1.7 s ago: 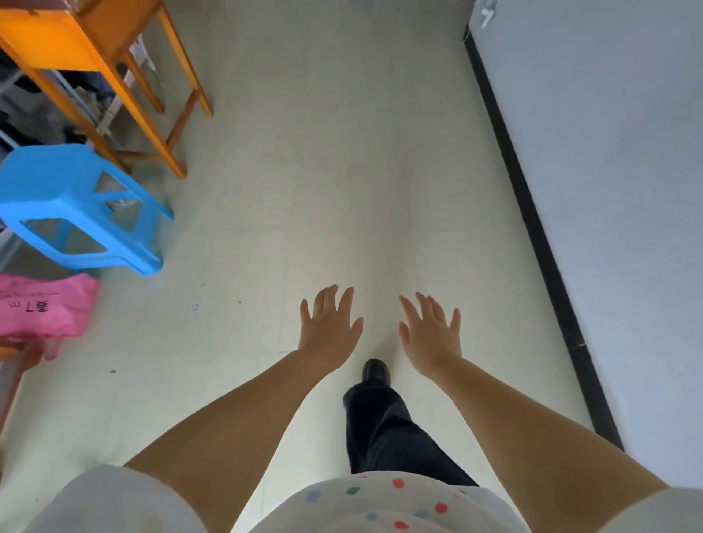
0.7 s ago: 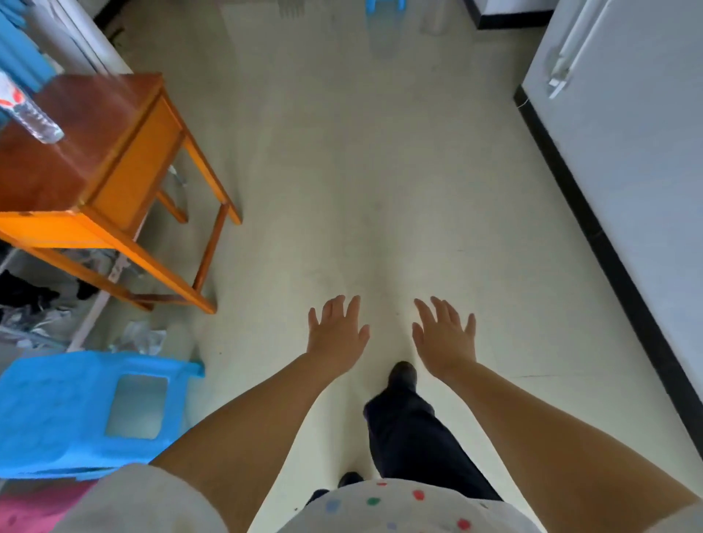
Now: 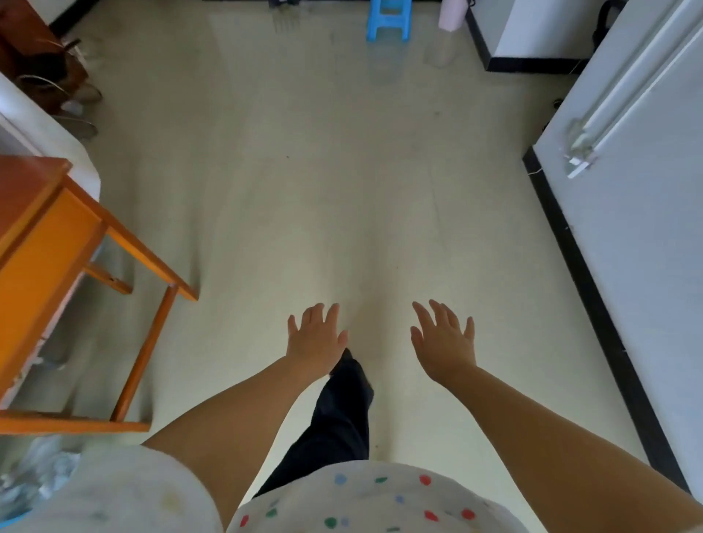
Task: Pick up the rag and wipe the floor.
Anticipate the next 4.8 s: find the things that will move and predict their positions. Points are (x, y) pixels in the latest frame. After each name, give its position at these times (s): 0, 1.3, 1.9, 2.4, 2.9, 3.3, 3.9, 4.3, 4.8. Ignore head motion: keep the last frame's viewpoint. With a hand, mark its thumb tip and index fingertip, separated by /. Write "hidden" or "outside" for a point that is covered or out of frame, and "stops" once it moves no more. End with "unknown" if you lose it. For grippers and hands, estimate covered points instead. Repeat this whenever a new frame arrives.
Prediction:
left hand: (343, 326)/(335, 300) (390, 32)/(381, 27) outside outside outside outside outside outside outside
right hand: (415, 325)/(418, 298) (422, 36)/(421, 31) outside outside outside outside outside outside outside

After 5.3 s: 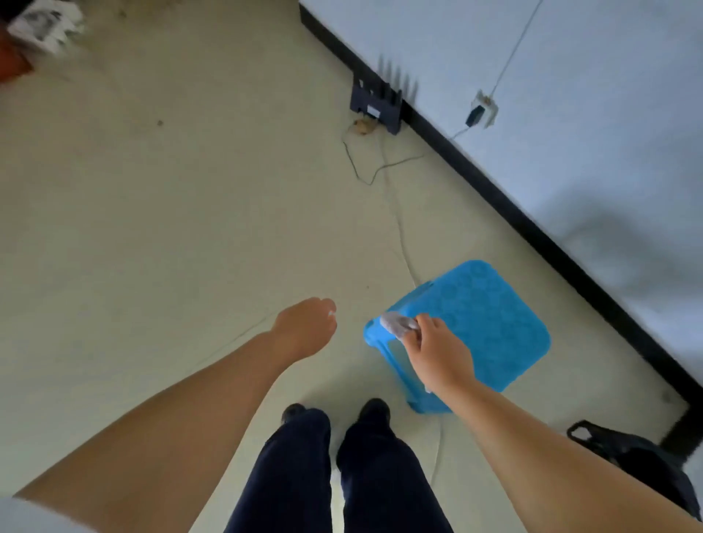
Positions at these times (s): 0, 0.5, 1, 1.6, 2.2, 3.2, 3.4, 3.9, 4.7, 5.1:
small pale gray rag: (399, 324) (41, 426) outside outside outside hidden hidden outside outside outside
left hand: (329, 311)/(333, 306) outside outside outside unknown
right hand: (409, 326)/(417, 328) (59, 423)/(68, 402) outside outside outside unknown

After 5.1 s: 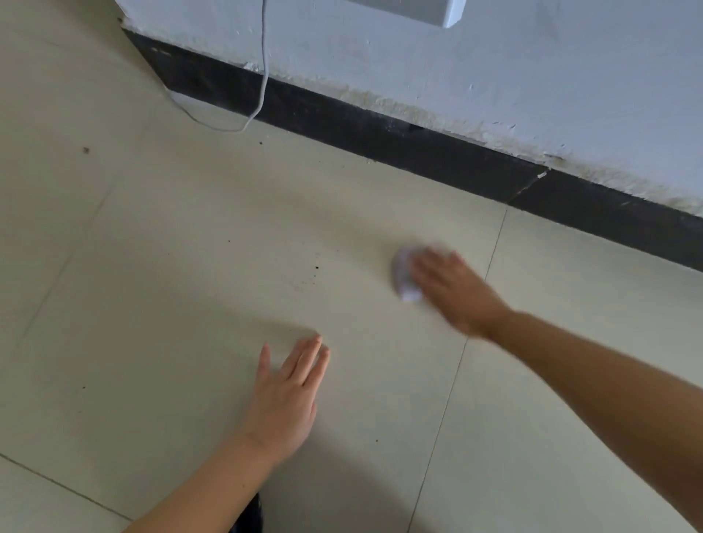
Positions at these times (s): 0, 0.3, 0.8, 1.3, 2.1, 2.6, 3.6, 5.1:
small pale gray rag: (411, 274) (353, 309) (509, 244) (661, 320) (655, 413) (541, 392) (510, 374) (497, 315)
left hand: (303, 408)/(318, 357) (305, 369)/(317, 341) (338, 350)/(352, 315) (355, 360)/(369, 318) (371, 324)/(395, 288) (386, 341)/(421, 311) (434, 386)/(410, 306) (408, 352)/(413, 299)
right hand: (431, 291)/(410, 264) (357, 336)/(352, 298) (484, 255)/(516, 232) (634, 319)/(670, 309) (627, 408)/(660, 407) (525, 410)/(555, 380) (481, 399)/(495, 367) (480, 349)/(486, 312)

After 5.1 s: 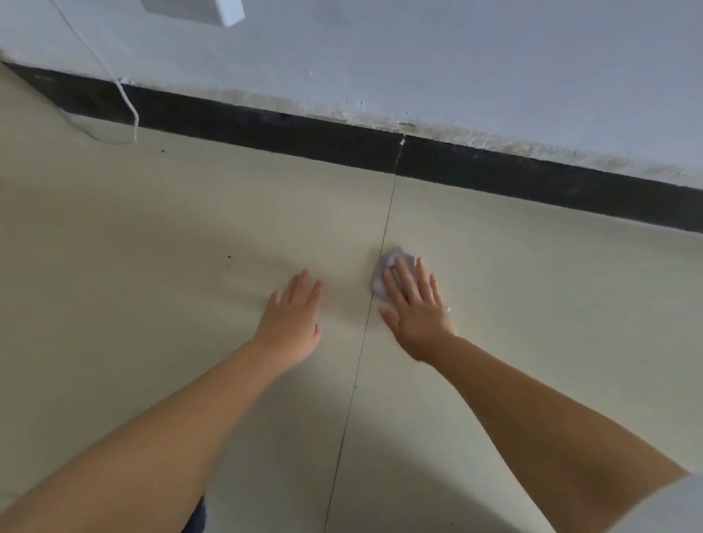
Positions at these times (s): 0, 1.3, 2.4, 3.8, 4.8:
small pale gray rag: (394, 274) (412, 267) (507, 270) (538, 412) outside
left hand: (319, 318)/(318, 271) (382, 370)/(373, 331) (360, 370)/(358, 329) (478, 395)/(463, 360) (516, 397)/(517, 357)
right hand: (380, 305)/(387, 273) (411, 289)/(405, 254) (486, 295)/(497, 265) (531, 447)/(535, 405) outside

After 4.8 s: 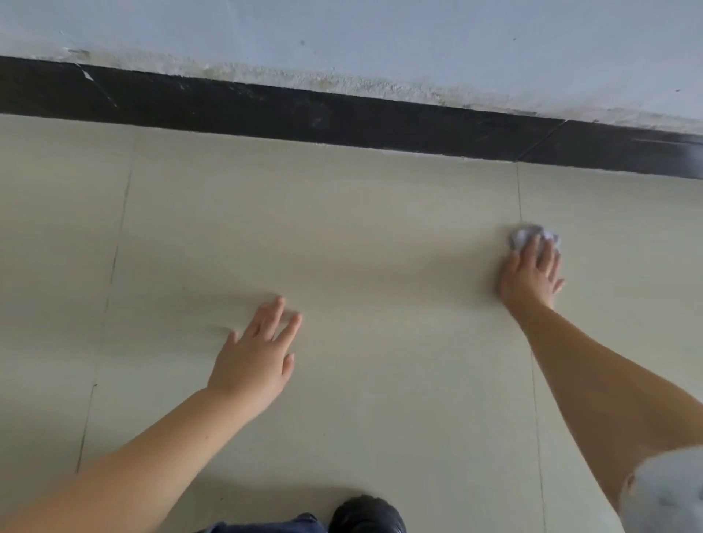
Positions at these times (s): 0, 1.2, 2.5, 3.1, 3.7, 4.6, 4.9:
small pale gray rag: (534, 242) (324, 239) (347, 226) (503, 316) (425, 290) (426, 303) (424, 312)
left hand: (291, 347)/(296, 306) (271, 345)/(294, 309) (212, 359)/(226, 323) (280, 372)/(300, 324) (281, 342)/(299, 322) (344, 322)/(361, 247) (345, 327)/(362, 248)
right hand: (516, 251)/(536, 233) (328, 263)/(322, 229) (332, 248)/(345, 215) (479, 330)/(501, 310) (424, 320)/(422, 282) (428, 347)/(423, 300) (390, 350)/(419, 313)

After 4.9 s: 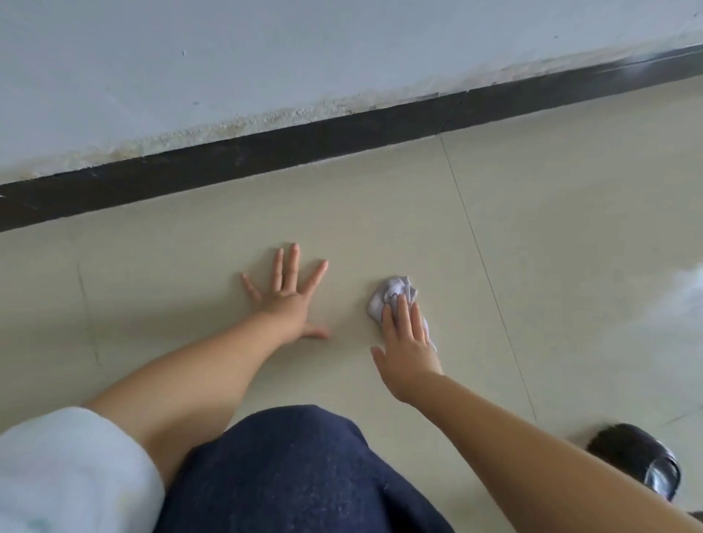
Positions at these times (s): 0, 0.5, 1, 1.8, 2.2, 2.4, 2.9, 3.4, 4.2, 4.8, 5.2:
small pale gray rag: (394, 301) (515, 292) (425, 367) (572, 247) (482, 242) (549, 206) (559, 180) (380, 191) (541, 233) (477, 334) (551, 337)
left hand: (329, 338)/(322, 261) (333, 314)/(317, 253) (410, 302)/(399, 269) (390, 315)/(383, 279) (389, 316)/(385, 278) (391, 315)/(385, 277) (391, 316)/(387, 276) (389, 316)/(385, 277) (390, 315)/(383, 277) (431, 309)/(435, 269) (466, 339)/(474, 299)
right hand: (374, 345)/(390, 304) (493, 322)/(509, 290) (446, 404)/(430, 373) (547, 262)/(564, 243) (485, 274)/(477, 244) (529, 220)/(540, 201) (535, 196)/(550, 177) (396, 213)/(377, 189) (525, 261)/(532, 232) (492, 375)/(477, 340) (532, 370)/(542, 335)

